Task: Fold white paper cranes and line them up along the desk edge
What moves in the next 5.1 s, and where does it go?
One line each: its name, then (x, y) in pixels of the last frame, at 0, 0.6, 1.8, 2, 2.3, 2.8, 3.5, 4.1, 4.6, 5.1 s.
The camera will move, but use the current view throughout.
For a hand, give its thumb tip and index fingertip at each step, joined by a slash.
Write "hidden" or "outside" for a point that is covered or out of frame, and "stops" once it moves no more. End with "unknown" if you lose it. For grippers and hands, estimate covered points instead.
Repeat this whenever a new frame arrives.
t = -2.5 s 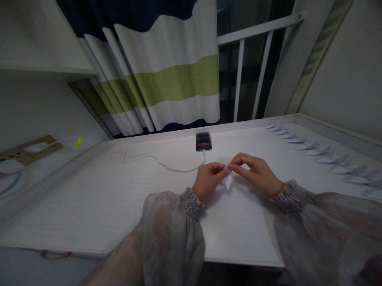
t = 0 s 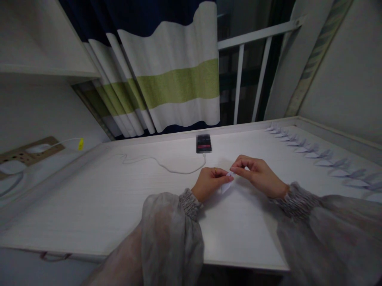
white paper crane: (227, 182) (228, 185) (223, 176) (223, 176) (226, 167) (228, 170) (228, 175) (229, 179) (231, 180) (234, 180)
left hand: (235, 178)/(232, 179) (237, 181)/(233, 183) (229, 169)/(226, 170) (229, 168)/(225, 171) (223, 162)/(221, 164) (231, 167)/(228, 173) (231, 174)/(225, 179) (231, 174)/(228, 183) stops
right hand: (230, 168)/(233, 173) (230, 174)/(233, 177) (226, 173)/(230, 177) (226, 174)/(230, 179) (231, 166)/(239, 173) (233, 167)/(238, 175) (232, 165)/(228, 177) (232, 173)/(239, 183) stops

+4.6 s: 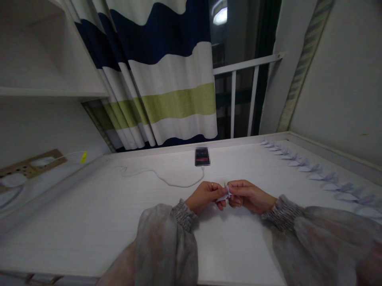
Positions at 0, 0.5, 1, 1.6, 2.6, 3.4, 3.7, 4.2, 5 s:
white paper crane: (227, 194) (229, 194) (229, 194) (228, 194) (229, 189) (229, 188) stops
left hand: (229, 189)/(224, 200) (227, 190)/(223, 197) (227, 191)/(222, 198) (224, 190)/(220, 198) (220, 183)/(219, 196) (220, 187)/(216, 194) (218, 186)/(215, 194) (214, 181)/(219, 194) (216, 186)/(217, 195)
right hand: (227, 188)/(234, 197) (229, 187)/(236, 197) (231, 188)/(239, 199) (230, 188)/(238, 199) (232, 184)/(240, 195) (232, 184)/(241, 195) (233, 184)/(242, 195) stops

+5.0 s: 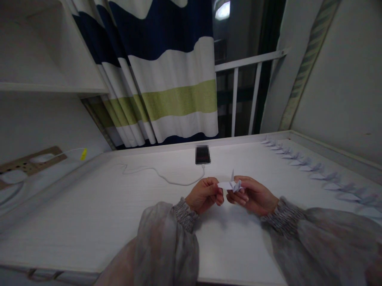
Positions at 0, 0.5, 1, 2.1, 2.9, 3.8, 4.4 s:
white paper crane: (233, 186) (233, 184) (222, 181) (209, 176) (219, 186) (220, 186) (215, 179)
left hand: (217, 185)/(218, 194) (216, 185)/(217, 192) (219, 180)/(219, 178) (209, 173)/(210, 174) (219, 183)/(218, 179) (219, 181)/(220, 179) (215, 176)/(216, 178)
right hand: (237, 181)/(245, 193) (236, 180)/(245, 192) (223, 170)/(223, 183) (213, 152)/(212, 146) (220, 184)/(223, 192) (220, 183)/(222, 193) (225, 180)/(219, 174)

